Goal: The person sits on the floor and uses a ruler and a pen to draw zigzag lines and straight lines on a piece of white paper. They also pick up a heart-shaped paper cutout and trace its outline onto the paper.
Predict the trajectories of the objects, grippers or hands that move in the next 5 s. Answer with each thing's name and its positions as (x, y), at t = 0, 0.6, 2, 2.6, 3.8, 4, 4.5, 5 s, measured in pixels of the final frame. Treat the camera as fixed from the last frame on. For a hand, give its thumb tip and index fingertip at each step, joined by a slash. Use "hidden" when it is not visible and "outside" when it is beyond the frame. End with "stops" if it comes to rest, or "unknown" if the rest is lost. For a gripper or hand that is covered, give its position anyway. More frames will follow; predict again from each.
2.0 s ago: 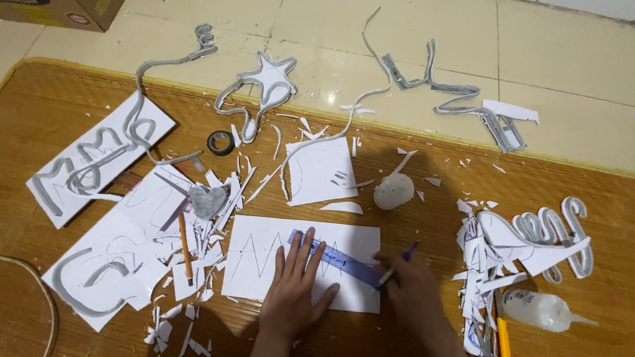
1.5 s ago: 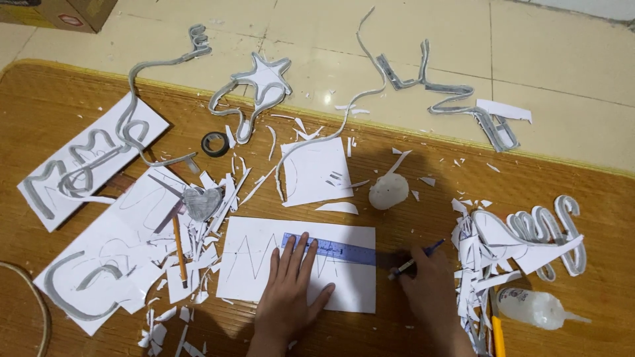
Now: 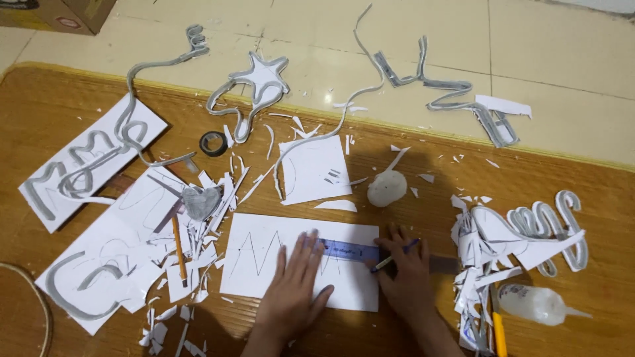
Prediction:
blue and white pen: (395, 256) (412, 266) (408, 256) stops
right hand: (370, 264)/(378, 242) (390, 270)/(400, 254) (384, 256)/(398, 243) stops

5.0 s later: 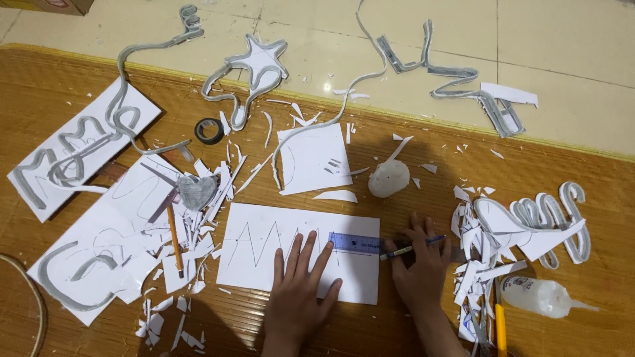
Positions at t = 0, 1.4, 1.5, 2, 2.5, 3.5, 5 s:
blue and white pen: (412, 248) (412, 249) (413, 248) (412, 248) (413, 248) (372, 222) (366, 227)
right hand: (387, 246)/(401, 236) (386, 248)/(397, 241) (386, 248)/(397, 242) (386, 247)/(398, 242) (386, 247)/(397, 242) (355, 223)/(356, 217) (343, 227)/(351, 232)

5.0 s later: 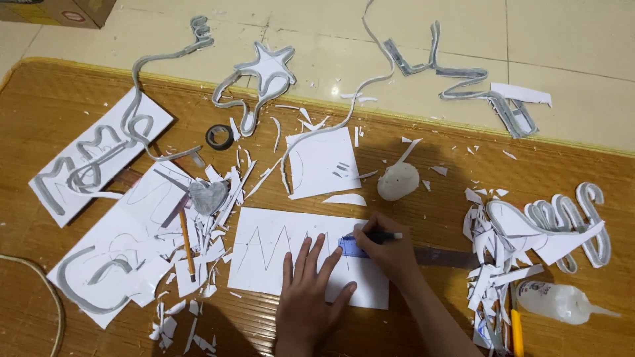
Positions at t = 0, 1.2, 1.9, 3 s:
blue and white pen: (379, 235) (413, 240) (418, 240) (449, 235)
right hand: (356, 235)/(364, 240) (391, 239)/(398, 242) (396, 238)/(404, 243) (435, 217)/(422, 219)

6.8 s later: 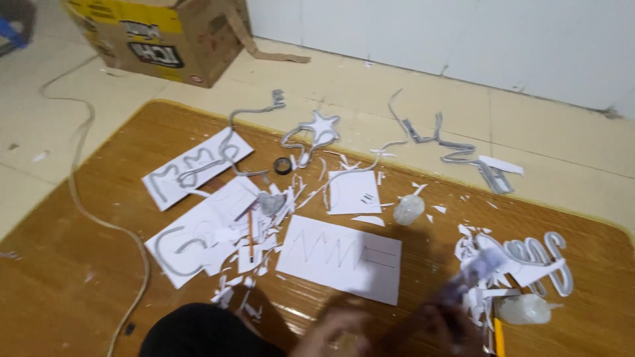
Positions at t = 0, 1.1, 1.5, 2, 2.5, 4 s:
blue transparent ruler: (444, 296) (368, 259) (368, 258) (363, 257) (364, 266) (364, 271)
blue and white pen: hidden (431, 255) (424, 251) (415, 255) stops
left hand: (359, 331)/(364, 312) (361, 264)/(362, 254) (361, 263)/(362, 241) (358, 258)/(358, 253) (359, 270)/(357, 265) (359, 273)/(358, 270)
right hand: (431, 317)/(435, 310) (419, 248)/(418, 240) (408, 251)/(411, 235) (393, 260)/(404, 241) stops

